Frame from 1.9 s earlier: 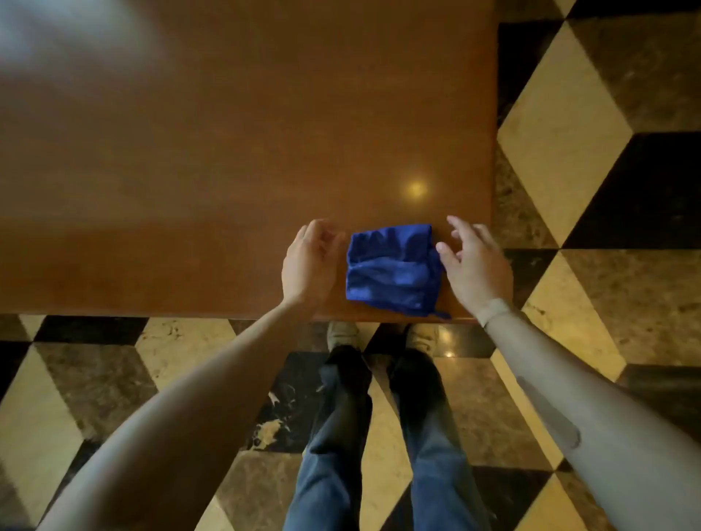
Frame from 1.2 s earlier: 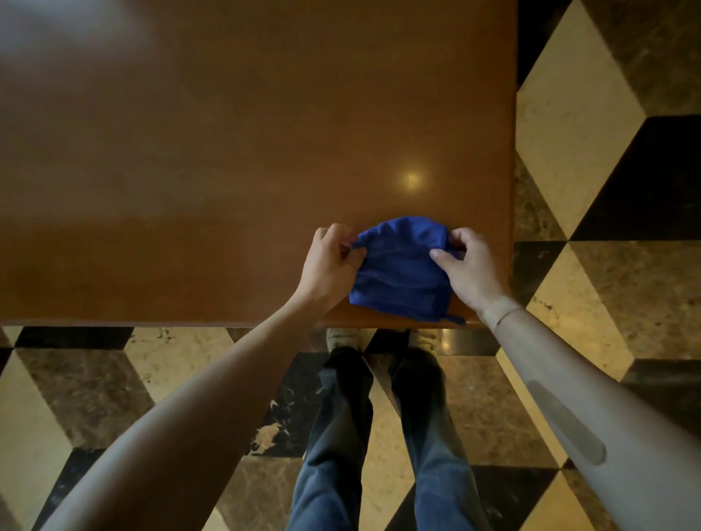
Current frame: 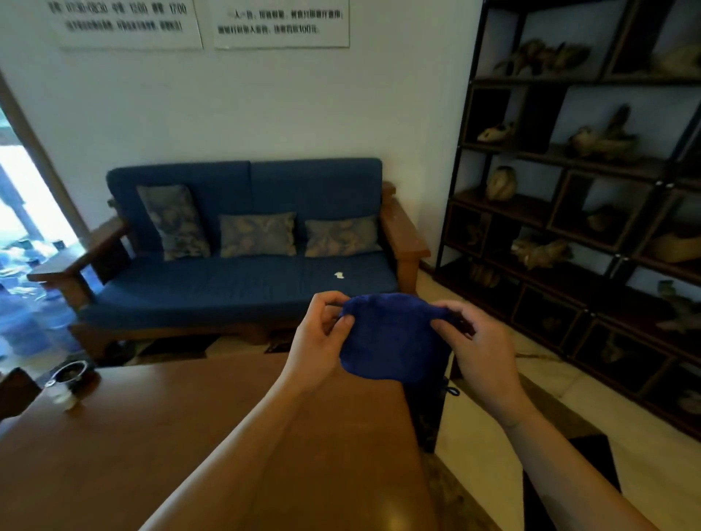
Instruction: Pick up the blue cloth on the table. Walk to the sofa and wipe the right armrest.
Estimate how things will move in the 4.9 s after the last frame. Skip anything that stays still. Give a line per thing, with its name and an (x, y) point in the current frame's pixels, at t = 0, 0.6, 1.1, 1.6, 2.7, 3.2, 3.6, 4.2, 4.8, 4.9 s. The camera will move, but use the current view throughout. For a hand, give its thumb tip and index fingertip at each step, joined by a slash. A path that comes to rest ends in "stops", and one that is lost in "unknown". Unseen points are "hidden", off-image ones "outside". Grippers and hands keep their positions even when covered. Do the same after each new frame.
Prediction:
blue cloth: (393, 336) (438, 337) (625, 349) outside (529, 217) (508, 194) (483, 188) (440, 177) (432, 173) (430, 174)
left hand: (347, 318)/(350, 298) (403, 314)/(410, 296) (560, 325)/(564, 309) (671, 309)/(677, 293) (494, 216)/(498, 206) (479, 197)/(481, 188) (459, 192)/(458, 186) (423, 180)/(422, 175) (418, 176)/(417, 173) (416, 178)/(416, 173)
right hand: (435, 320)/(429, 306) (488, 311)/(486, 303) (667, 324)/(672, 314) outside (543, 209)/(544, 200) (514, 189)/(517, 181) (491, 184)/(491, 178) (450, 173)/(449, 167) (440, 172)/(439, 168) (439, 173)/(438, 169)

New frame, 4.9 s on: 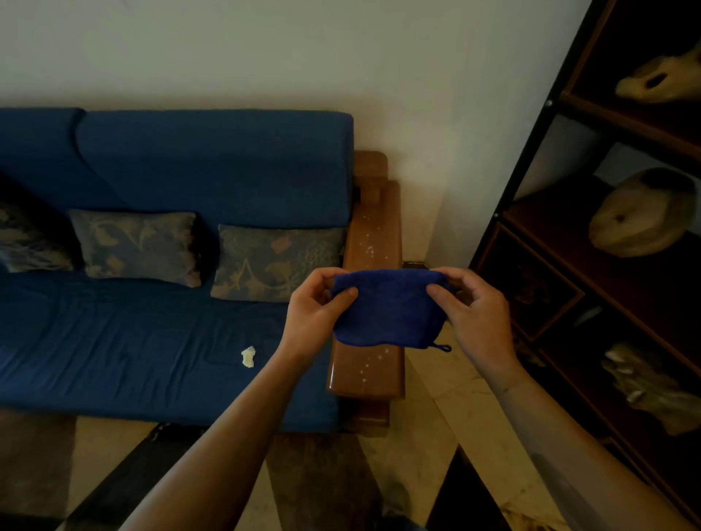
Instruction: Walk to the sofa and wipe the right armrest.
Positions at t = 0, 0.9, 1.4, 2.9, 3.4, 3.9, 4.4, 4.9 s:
blue cloth: (389, 308) (363, 336) (367, 375) (382, 323) (358, 322) (370, 248) (369, 231) (372, 247)
left hand: (349, 293)/(348, 279) (332, 329)/(333, 319) (344, 363)/(344, 354) (402, 334)/(406, 315) (378, 335)/(373, 313) (387, 255)/(385, 242) (386, 229)/(376, 216) (379, 254)/(386, 242)
right hand: (431, 285)/(430, 272) (389, 322)/(389, 311) (389, 363)/(391, 356) (381, 365)/(390, 345) (389, 302)/(397, 289) (365, 302)/(372, 287) stops

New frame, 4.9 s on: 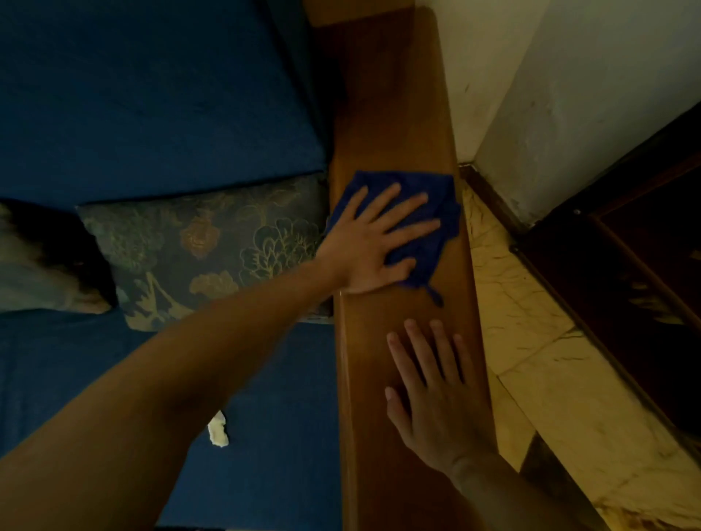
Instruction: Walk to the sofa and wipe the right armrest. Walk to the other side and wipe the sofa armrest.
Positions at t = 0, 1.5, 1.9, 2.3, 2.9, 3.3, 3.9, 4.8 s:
blue cloth: (394, 227) (470, 484) outside outside outside hidden hidden hidden
left hand: (413, 248)/(426, 207) outside outside outside outside unknown
right hand: (388, 387)/(397, 335) outside/(538, 522) outside/(484, 522) outside outside unknown

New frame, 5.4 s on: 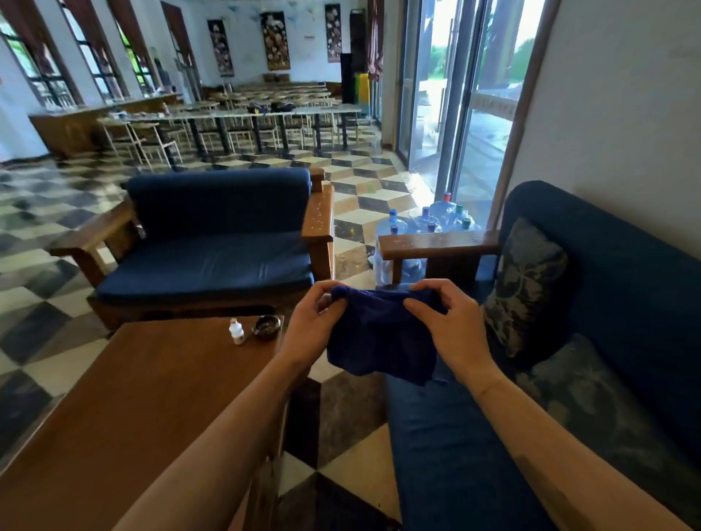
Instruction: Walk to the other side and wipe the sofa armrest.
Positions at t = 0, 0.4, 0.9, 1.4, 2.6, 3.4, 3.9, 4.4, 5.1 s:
blue cloth: (383, 333) (326, 274) (305, 235) (327, 206) (341, 163) (388, 149) (410, 155) (411, 164) (382, 219)
left hand: (342, 297)/(348, 287) (295, 245)/(299, 237) (284, 216)/(286, 209) (309, 192)/(311, 186) (332, 153)/(334, 150) (384, 139)/(386, 138) (412, 149)/(413, 145) (415, 156)/(417, 153) (387, 215)/(389, 213)
right hand: (405, 300)/(409, 287) (345, 246)/(346, 240) (323, 214)/(322, 207) (341, 188)/(341, 183) (353, 155)/(352, 150) (400, 143)/(400, 137) (420, 149)/(422, 146) (422, 160)/(423, 158) (392, 221)/(395, 219)

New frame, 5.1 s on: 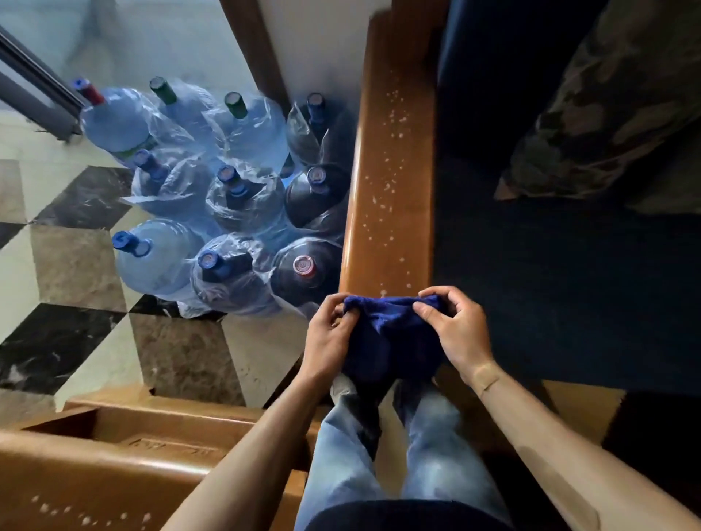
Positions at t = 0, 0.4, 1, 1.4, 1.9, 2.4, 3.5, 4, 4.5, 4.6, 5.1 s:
blue cloth: (393, 337) (398, 335) (396, 317) (389, 222) (396, 284) (397, 167) (401, 181) (401, 127) (397, 115) (404, 136) (389, 87)
left hand: (355, 310)/(361, 304) (367, 312)/(368, 305) (355, 296)/(355, 286) (345, 299)/(347, 286) (339, 299)/(344, 288) (399, 298)/(405, 279) (403, 310)/(425, 287) (379, 326)/(436, 310) (365, 171)/(355, 152) (361, 153)/(346, 146) (362, 142)/(351, 146)
right hand: (414, 306)/(420, 297) (417, 311)/(420, 305) (365, 332)/(365, 300) (363, 230)/(362, 206) (373, 294)/(371, 266) (376, 169)/(378, 149) (388, 193)/(396, 169) (383, 134)/(386, 112) (381, 129)/(375, 110) (388, 143)/(388, 123) (365, 83)/(374, 67)

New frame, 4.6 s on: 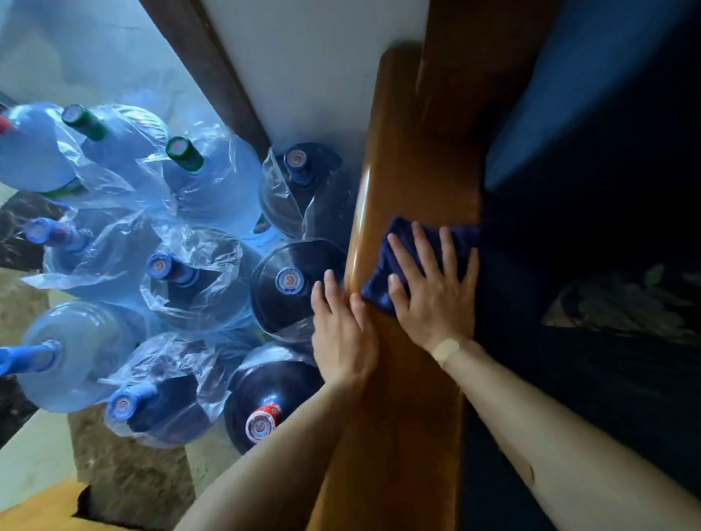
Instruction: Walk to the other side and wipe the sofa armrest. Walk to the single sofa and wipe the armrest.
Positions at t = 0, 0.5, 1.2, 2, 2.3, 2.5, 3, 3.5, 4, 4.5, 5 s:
blue cloth: (424, 266) (405, 169) (396, 74) outside outside outside (429, 439) outside outside outside hidden
left hand: (349, 300)/(327, 275) (353, 279)/(337, 266) (354, 278)/(337, 263) (253, 389)/(262, 377) (324, 505)/(316, 459) outside/(343, 488) (384, 493)/(353, 439) outside/(359, 515) outside outside unknown
right hand: (397, 275)/(399, 238) (366, 161)/(383, 132) (367, 88)/(376, 77) outside outside outside/(366, 524) (409, 460)/(415, 412) outside/(440, 529) outside outside unknown

